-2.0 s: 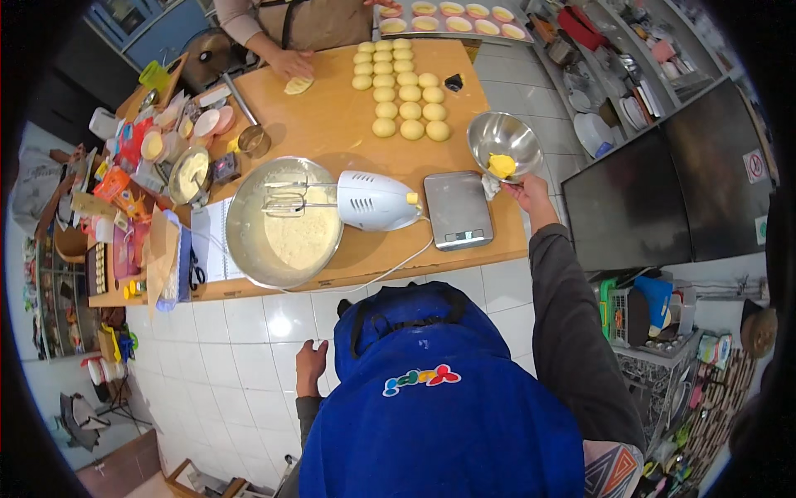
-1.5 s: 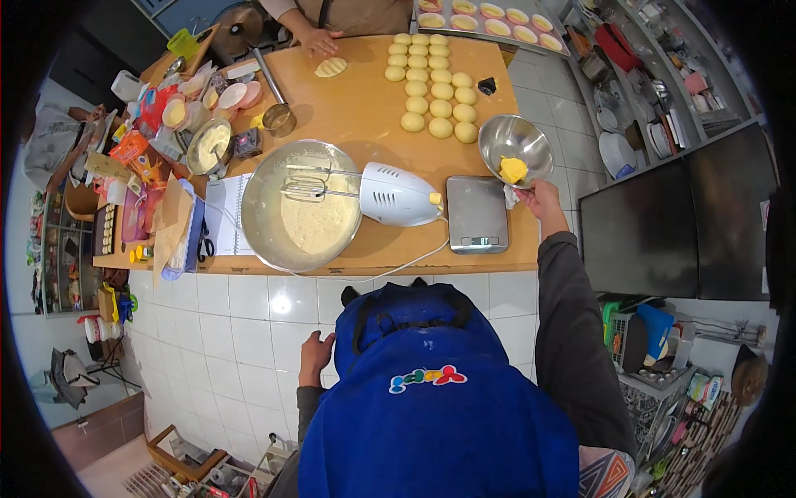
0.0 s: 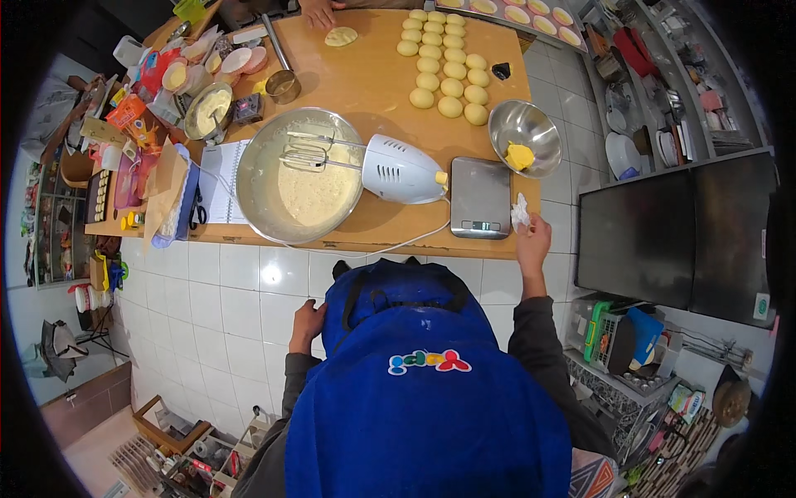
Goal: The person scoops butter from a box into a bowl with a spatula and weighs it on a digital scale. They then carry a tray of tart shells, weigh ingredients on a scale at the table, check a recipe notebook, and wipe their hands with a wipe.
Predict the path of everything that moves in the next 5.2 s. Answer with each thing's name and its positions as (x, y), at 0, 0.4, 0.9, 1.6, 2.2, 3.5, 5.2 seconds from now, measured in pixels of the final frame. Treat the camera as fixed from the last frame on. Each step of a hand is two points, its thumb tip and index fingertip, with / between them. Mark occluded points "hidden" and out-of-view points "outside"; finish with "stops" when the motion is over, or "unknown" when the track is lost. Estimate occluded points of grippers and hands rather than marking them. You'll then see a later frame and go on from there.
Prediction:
small dark box with pink label: (247, 108) (247, 108) (247, 108) (247, 108) (250, 109) (342, 280) (484, 192)
left hand: (326, 304)/(312, 301) (324, 304)/(310, 300) (255, 263)/(251, 266) (253, 208)/(244, 190) (244, 138)/(242, 127) (309, 297)/(320, 251) (261, 289)/(251, 266)
right hand: (520, 225)/(532, 213) (494, 232)/(507, 220) (451, 248)/(454, 235) (368, 300)/(371, 292) (352, 307)/(357, 300) (322, 284)/(337, 263) (518, 210)/(522, 212)

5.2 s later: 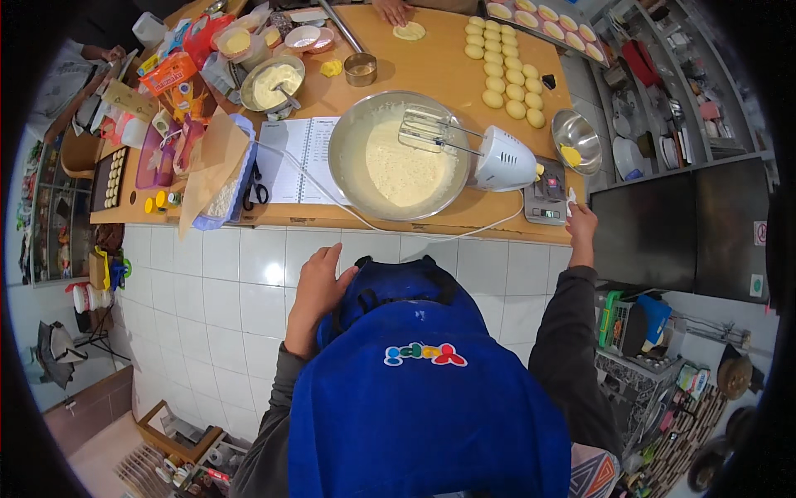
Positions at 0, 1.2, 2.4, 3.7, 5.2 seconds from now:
left hand: (354, 270)/(341, 246) (346, 257)/(331, 235) (334, 257)/(319, 234) (336, 209)/(324, 171) (329, 211)/(315, 173)
right hand: (570, 203)/(571, 205) (575, 202)/(578, 205) (569, 215)/(571, 219) (523, 280)/(524, 283) (570, 227)/(568, 230)

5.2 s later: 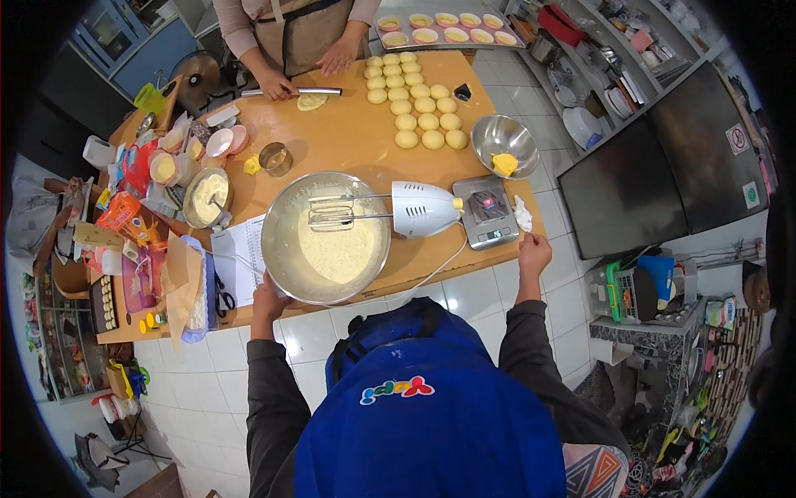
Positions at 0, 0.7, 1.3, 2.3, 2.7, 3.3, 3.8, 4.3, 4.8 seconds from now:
left hand: (292, 299)/(269, 268) (294, 299)/(269, 267) (302, 296)/(272, 265) stops
right hand: (526, 233)/(527, 236) (525, 236)/(525, 238) (512, 238)/(510, 244) (430, 361)/(437, 362) (419, 347)/(423, 348) (421, 359)/(427, 361) (414, 344)/(422, 347) (411, 358)/(418, 362) (413, 355)/(421, 359)

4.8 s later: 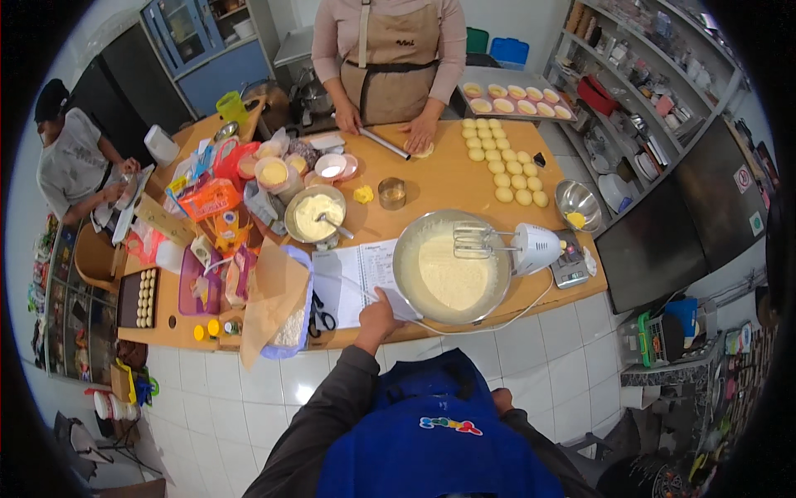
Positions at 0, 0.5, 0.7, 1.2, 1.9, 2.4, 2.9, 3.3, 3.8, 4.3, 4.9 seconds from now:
small dark box with pink label: (568, 248) (568, 248) (568, 248) (568, 248) (568, 248) (568, 248) (568, 248) (568, 248) (570, 248) (569, 283) (511, 302)
left hand: (405, 326)/(375, 288) (408, 326)/(383, 285) (408, 326)/(386, 286) (407, 326)/(391, 286) (407, 325)/(390, 286) (408, 324)/(391, 285) (404, 326)/(389, 288) (398, 327)/(382, 297) (399, 342)/(383, 333) (465, 336)/(458, 330) (459, 347)/(454, 342)
right hand: (484, 392)/(489, 397) (488, 388)/(491, 394) (486, 390)/(491, 394) (486, 388)/(491, 393) (493, 380)/(498, 379) (499, 363)/(503, 358) (518, 362)/(530, 362) (569, 285)/(588, 282) (554, 259)/(574, 239) (554, 301)/(556, 273) (498, 316)/(490, 300)

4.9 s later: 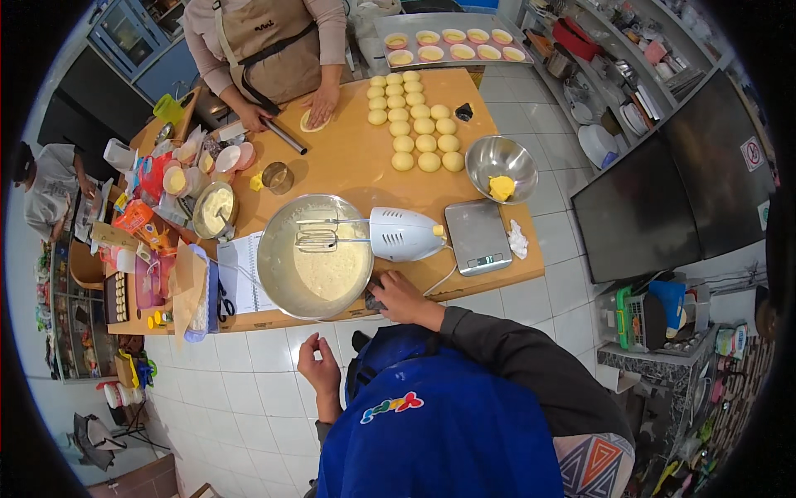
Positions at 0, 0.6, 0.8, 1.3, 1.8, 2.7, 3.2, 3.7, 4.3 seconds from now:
small steel bowl with butter: (501, 169) (500, 169) (505, 171) (515, 197) (483, 243) (473, 246) (473, 249) (471, 256) (486, 255)
left hand: (322, 340)/(318, 335) (324, 336)/(321, 332) (326, 334)/(323, 329) (383, 309)/(380, 299) (503, 314)/(476, 264) (497, 309)/(469, 259) (495, 312)/(470, 261) (496, 316)/(468, 269) (430, 317)/(416, 308)
right hand: (384, 304)/(373, 287) (514, 200)/(515, 204) (516, 198)/(515, 196) (553, 236)/(545, 222) (534, 289)/(528, 272) (528, 291)/(522, 273) (528, 293)/(521, 276) (526, 298)/(520, 280) (534, 292)/(527, 275)

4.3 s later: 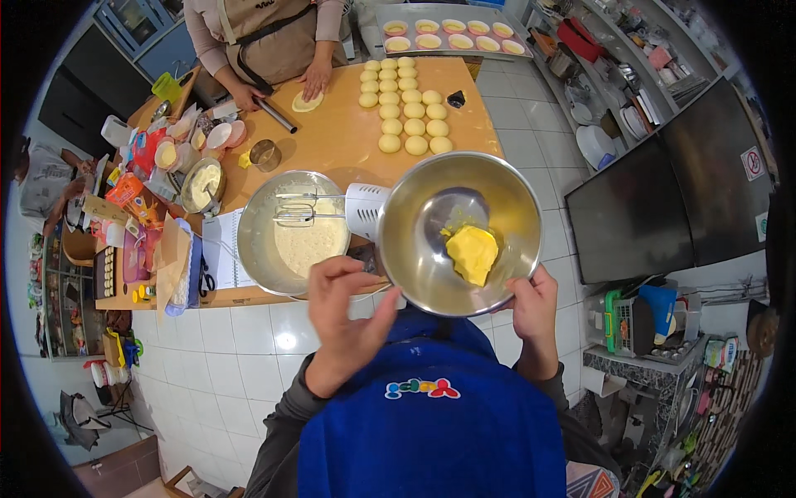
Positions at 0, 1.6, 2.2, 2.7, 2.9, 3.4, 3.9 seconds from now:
small steel bowl with butter: (460, 234) (466, 208) stops
crumpled white wipe: hidden (517, 226) (415, 300) (401, 296) (400, 296) (388, 301) (315, 306)
left hand: (396, 293)/(380, 281) (337, 299)/(348, 295) (415, 318)/(409, 308) (394, 314)/(391, 305) (395, 314)/(392, 307) (377, 319)/(372, 311) (296, 324)/(287, 315)
right hand: (512, 278)/(506, 260) (514, 235)/(517, 226) (423, 308)/(413, 301) (404, 301)/(395, 302) (404, 298)/(394, 301) (387, 300)/(376, 304) (312, 303)/(303, 311)

